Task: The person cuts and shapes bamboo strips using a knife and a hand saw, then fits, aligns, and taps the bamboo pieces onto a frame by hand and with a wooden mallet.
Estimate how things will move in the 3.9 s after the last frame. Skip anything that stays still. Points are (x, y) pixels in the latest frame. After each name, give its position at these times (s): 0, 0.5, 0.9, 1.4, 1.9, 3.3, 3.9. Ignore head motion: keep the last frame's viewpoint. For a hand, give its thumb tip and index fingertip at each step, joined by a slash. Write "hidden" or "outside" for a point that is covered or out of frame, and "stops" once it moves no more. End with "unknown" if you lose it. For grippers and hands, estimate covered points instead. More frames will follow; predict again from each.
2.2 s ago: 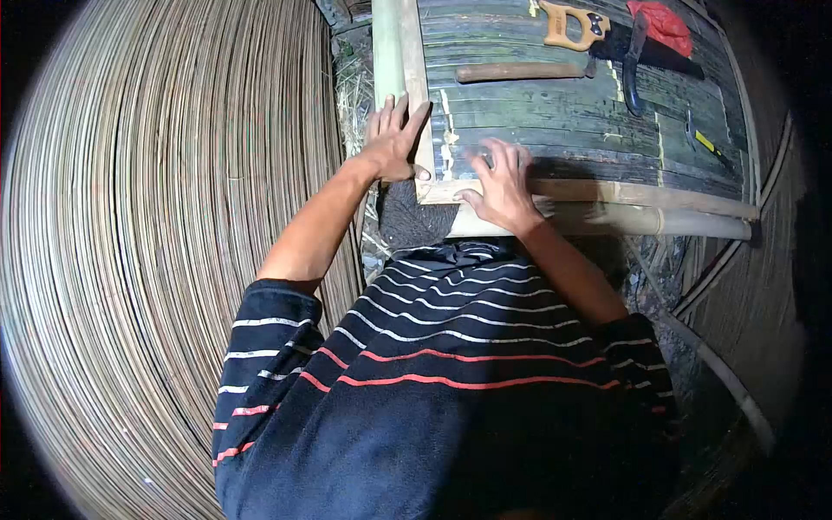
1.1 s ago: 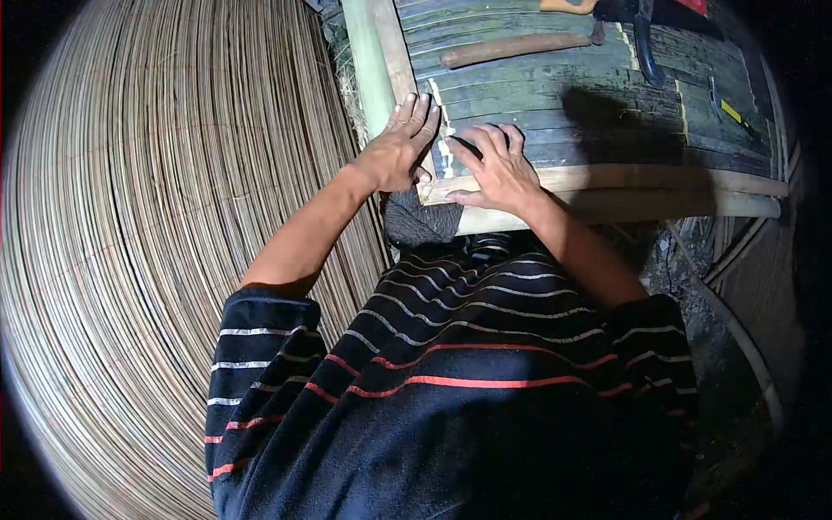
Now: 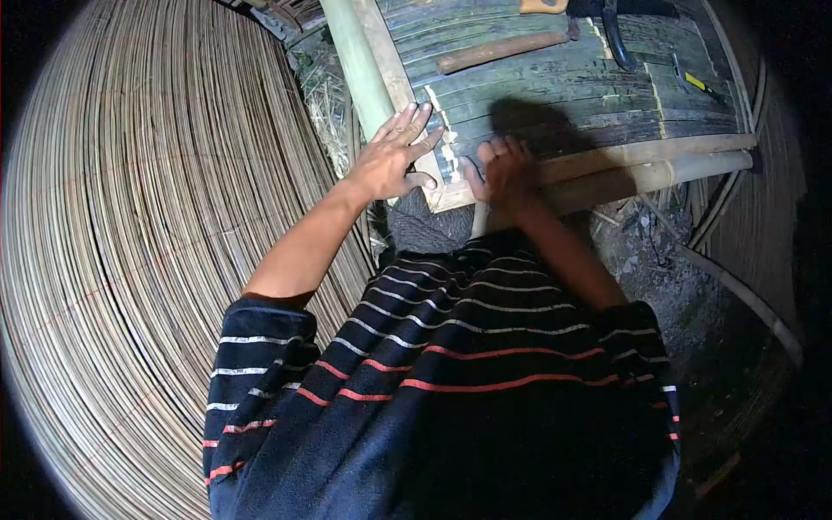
flat pale bamboo strip: (601, 159) (600, 163) (606, 166) (602, 168) (600, 168) (638, 171) (603, 166)
left hand: (426, 183)/(442, 131) (430, 185)/(452, 133) (429, 183)/(445, 129) (431, 184)/(457, 142) (470, 198)/(465, 129) (461, 195)/(456, 120) (459, 185)/(449, 118)
right hand: (462, 167)/(484, 157) (471, 158)/(483, 149) (470, 160)/(481, 150) (480, 147)/(486, 145) (494, 137)/(498, 129) (572, 171)/(579, 165) (524, 129)/(545, 108)

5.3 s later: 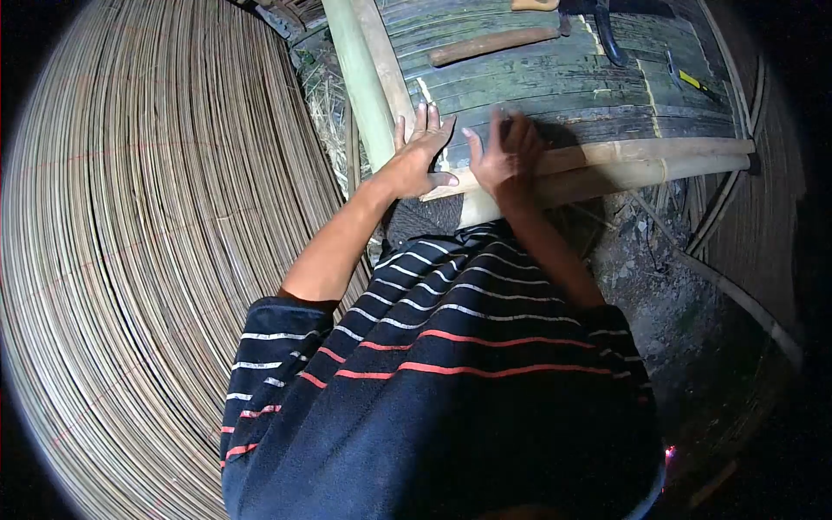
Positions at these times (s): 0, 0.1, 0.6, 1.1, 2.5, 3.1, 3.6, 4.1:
flat pale bamboo strip: (595, 153) (594, 154) (598, 152) (597, 152) (599, 152) (627, 153) (636, 154) (642, 151)
right hand: (471, 131)/(497, 110) (469, 131)/(494, 109) (511, 114)/(538, 90) (499, 117)/(530, 91) (498, 120)/(534, 93) (502, 119)/(540, 94) (609, 95)/(640, 94) (648, 104)/(675, 96)

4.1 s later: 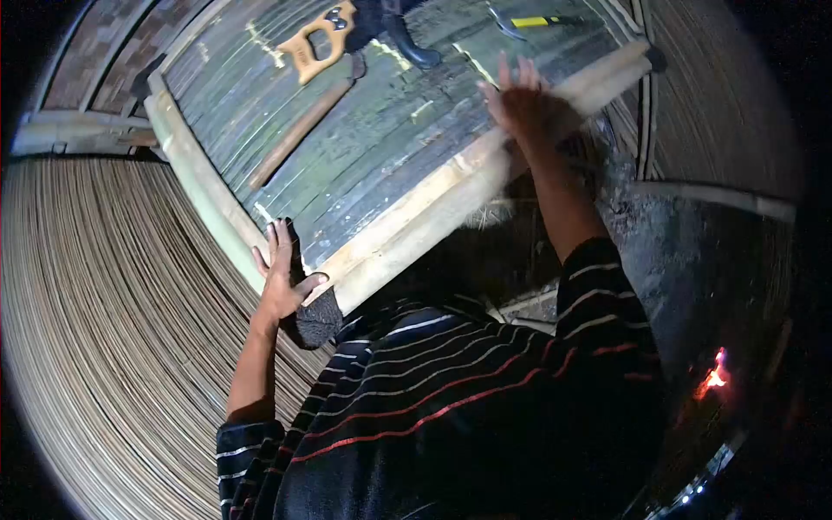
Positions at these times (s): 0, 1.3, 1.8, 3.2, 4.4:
flat pale bamboo strip: (484, 148) (449, 175) (443, 182) (431, 192) (457, 169)
left hand: (326, 281)/(282, 222) (318, 279)/(245, 241) stops
right hand: (481, 86)/(507, 56) (478, 81)/(505, 58) (479, 80)/(508, 59) (478, 84)/(506, 61) (512, 92)/(576, 128)

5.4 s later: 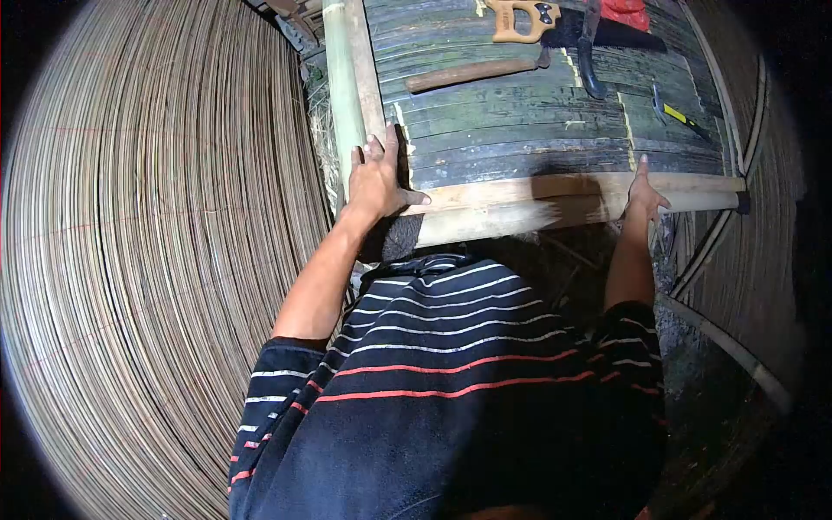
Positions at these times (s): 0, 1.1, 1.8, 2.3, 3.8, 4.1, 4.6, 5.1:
flat pale bamboo strip: (562, 185) (569, 183) (593, 184) (589, 182) (568, 185) stops
left hand: (425, 203)/(385, 123) (427, 206)/(393, 120) (423, 203)/(393, 120) (427, 204)/(392, 122) (306, 198)/(286, 187) (375, 233)/(377, 227) outside/(501, 505) (720, 350)/(725, 340)
right hand: (641, 156)/(670, 212) (642, 157)/(671, 215) (648, 157)/(670, 213) (644, 149)/(674, 177) (625, 198)/(645, 218) (542, 234)/(568, 238) (514, 216)/(542, 203) (628, 165)/(643, 147)

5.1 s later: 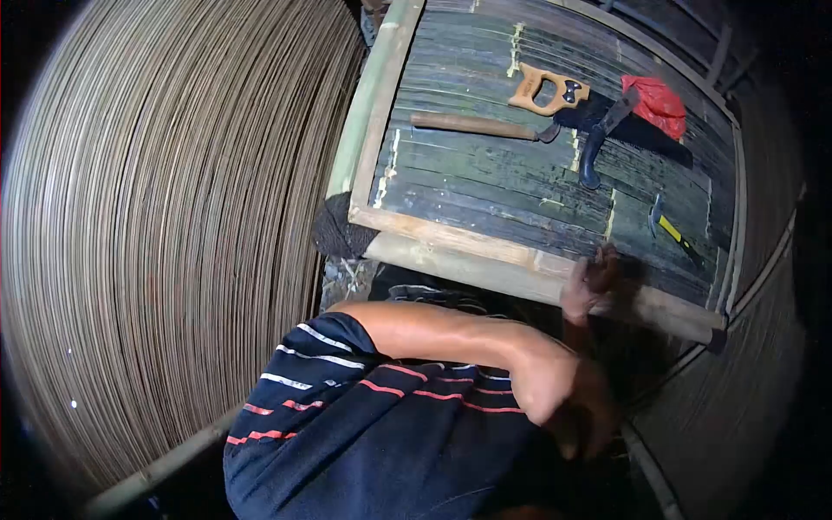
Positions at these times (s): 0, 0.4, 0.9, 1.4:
left hand: (563, 464)/(581, 459) (592, 444)/(576, 435) (621, 428)/(629, 422) (645, 394)/(654, 385)
right hand: (583, 258)/(607, 246) (611, 259)/(632, 247) (635, 219)/(659, 206) (661, 112)/(680, 103)

